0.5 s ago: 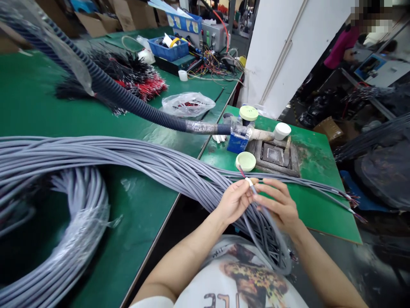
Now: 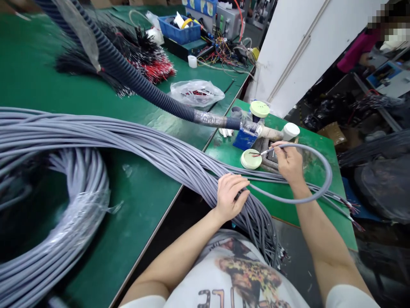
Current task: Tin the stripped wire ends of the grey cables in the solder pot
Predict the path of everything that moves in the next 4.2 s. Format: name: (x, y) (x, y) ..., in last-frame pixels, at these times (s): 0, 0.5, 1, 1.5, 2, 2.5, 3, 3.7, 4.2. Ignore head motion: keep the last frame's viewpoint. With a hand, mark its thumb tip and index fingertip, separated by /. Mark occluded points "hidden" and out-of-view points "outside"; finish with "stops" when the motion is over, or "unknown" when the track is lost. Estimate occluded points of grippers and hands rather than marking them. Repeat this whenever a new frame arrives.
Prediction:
grey cable with stripped wire ends: (328, 175) (316, 162) (338, 151) (324, 145) (327, 150) (298, 231) (285, 226) stops
left hand: (247, 192)/(250, 184) (247, 193)/(250, 184) (246, 193)/(248, 184) (247, 193)/(249, 186) (247, 193)/(250, 186) (261, 192)/(267, 192) (271, 198)/(268, 200) (278, 201)/(274, 205) (281, 202)/(275, 207)
right hand: (277, 149)/(272, 146) (265, 145)/(262, 145) (299, 140)/(295, 140) (297, 140)/(294, 142) (299, 142)/(295, 142) (292, 221)/(290, 218) (294, 230)/(285, 219) (281, 210)/(280, 219) (278, 205)/(279, 214)

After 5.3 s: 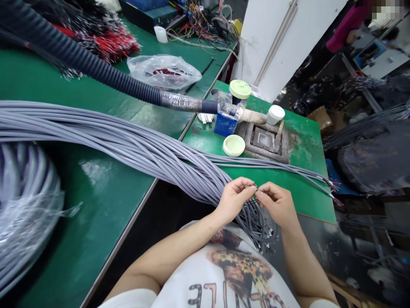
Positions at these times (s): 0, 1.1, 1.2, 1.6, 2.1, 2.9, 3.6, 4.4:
grey cable with stripped wire ends: (261, 210) (265, 207) (265, 207) (279, 219) (284, 204) (280, 186) (285, 191) (275, 218)
left hand: (257, 188)/(254, 188) (259, 184)/(255, 188) (258, 185)/(255, 188) (261, 184)/(258, 186) (265, 181)/(267, 176) (256, 179)/(262, 175) (256, 179)/(260, 176) (269, 183)/(265, 178)
right hand: (257, 192)/(258, 198) (259, 187)/(261, 192) (259, 187)/(260, 192) (265, 180)/(265, 185) (270, 166)/(270, 170) (272, 141)/(271, 143) (276, 148)/(276, 152) (271, 172)/(270, 172)

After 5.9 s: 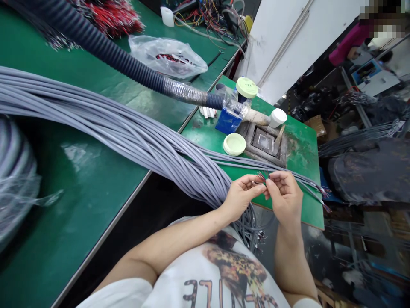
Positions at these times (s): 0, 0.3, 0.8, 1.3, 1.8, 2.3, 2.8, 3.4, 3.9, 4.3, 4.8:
grey cable with stripped wire ends: (269, 218) (289, 243) hidden hidden hidden hidden hidden hidden hidden hidden hidden
grey cable with stripped wire ends: hidden hidden (289, 175) (310, 221) (266, 213) (263, 210) (274, 239) (269, 239) (265, 237) (264, 235) (263, 222)
left hand: (266, 187)/(264, 182) (263, 189)/(265, 187) (272, 171)/(272, 168) (278, 217)/(272, 212) (272, 201)/(265, 202) (265, 189)/(259, 187) (277, 191)/(273, 188) (279, 193)/(272, 184) (275, 189)/(266, 188) (267, 186)/(262, 187) (263, 191)/(261, 195)
right hand: (269, 180)/(271, 178) (305, 219)/(305, 216) (272, 219)/(266, 216) (358, 217)/(346, 202) (261, 219)/(254, 218) (260, 210)/(253, 215) (277, 200)/(269, 209) (274, 199)/(266, 209) (271, 197)/(264, 207) (271, 197)/(262, 207) (263, 197)/(259, 192)

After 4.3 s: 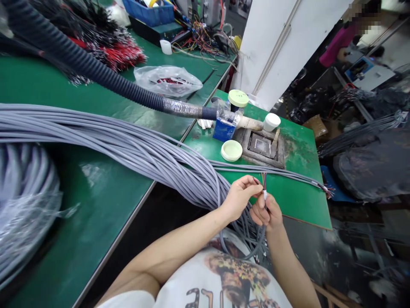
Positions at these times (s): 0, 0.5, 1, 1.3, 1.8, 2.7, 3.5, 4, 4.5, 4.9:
grey cable with stripped wire ends: (263, 234) (262, 222) (265, 221) (266, 220) (257, 222) (265, 202) (275, 197) (275, 196) (265, 192) (262, 192)
left hand: (263, 186)/(258, 188) (259, 192)/(258, 196) (261, 195)/(260, 200) (258, 196)/(259, 197) (242, 186)/(241, 188) (235, 190)/(240, 187) stops
right hand: (267, 197)/(260, 207) (260, 197)/(257, 193) (265, 199)/(267, 200) (263, 195)/(263, 199) (248, 185)/(249, 187) (238, 147)/(239, 151) (271, 144)/(272, 147) (270, 145)/(270, 148) (244, 143)/(246, 148) (235, 146)/(236, 149)

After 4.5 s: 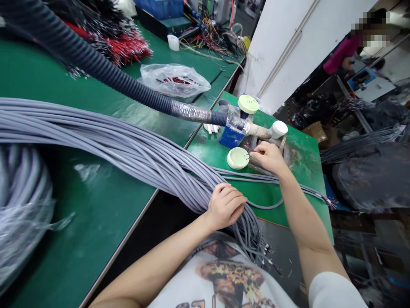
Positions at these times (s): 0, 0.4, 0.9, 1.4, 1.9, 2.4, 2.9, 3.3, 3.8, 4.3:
grey cable with stripped wire ends: (272, 206) (267, 205) (278, 207) (278, 206) (281, 210) (292, 232) (263, 204) (265, 191) (265, 201) (271, 224)
left hand: (241, 203)/(248, 201) (241, 203)/(247, 201) (241, 203)/(247, 202) (241, 203)/(247, 202) (243, 203)/(249, 200) (265, 187)/(265, 181) (249, 173)/(253, 186) (248, 177)/(257, 179) (262, 196)/(263, 195) (263, 198)/(266, 200)
right hand: (252, 153)/(253, 157) (242, 154)/(242, 156) (271, 150)/(272, 153) (272, 152)/(272, 154) (275, 152)/(277, 158) (271, 185)/(277, 195) (264, 210)/(254, 206) (261, 197)/(252, 197) (251, 190)/(254, 187) (261, 180)/(260, 187)

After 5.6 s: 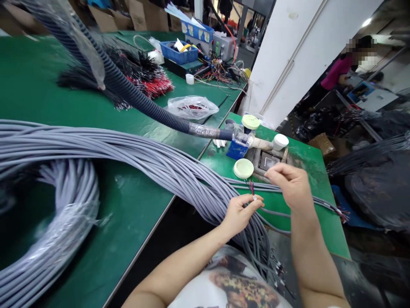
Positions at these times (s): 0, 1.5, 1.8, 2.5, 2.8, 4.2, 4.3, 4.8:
grey cable with stripped wire ends: (275, 213) (278, 223) (277, 229) (297, 219) (322, 207) (310, 178) (314, 174) (312, 169)
left hand: (262, 202)/(265, 206) (263, 207)/(268, 210) (260, 206)/(267, 209) (259, 197)/(267, 198) (260, 212)/(266, 209) (254, 207)/(261, 200) (255, 209)/(262, 199) (258, 210)/(266, 198)
right hand: (268, 174)/(267, 180) (254, 193)/(252, 194) (262, 193)/(264, 198) (274, 200)/(269, 192) (282, 168)/(277, 165) (269, 150)/(267, 151) (277, 149)/(275, 151) (287, 151)/(285, 154)

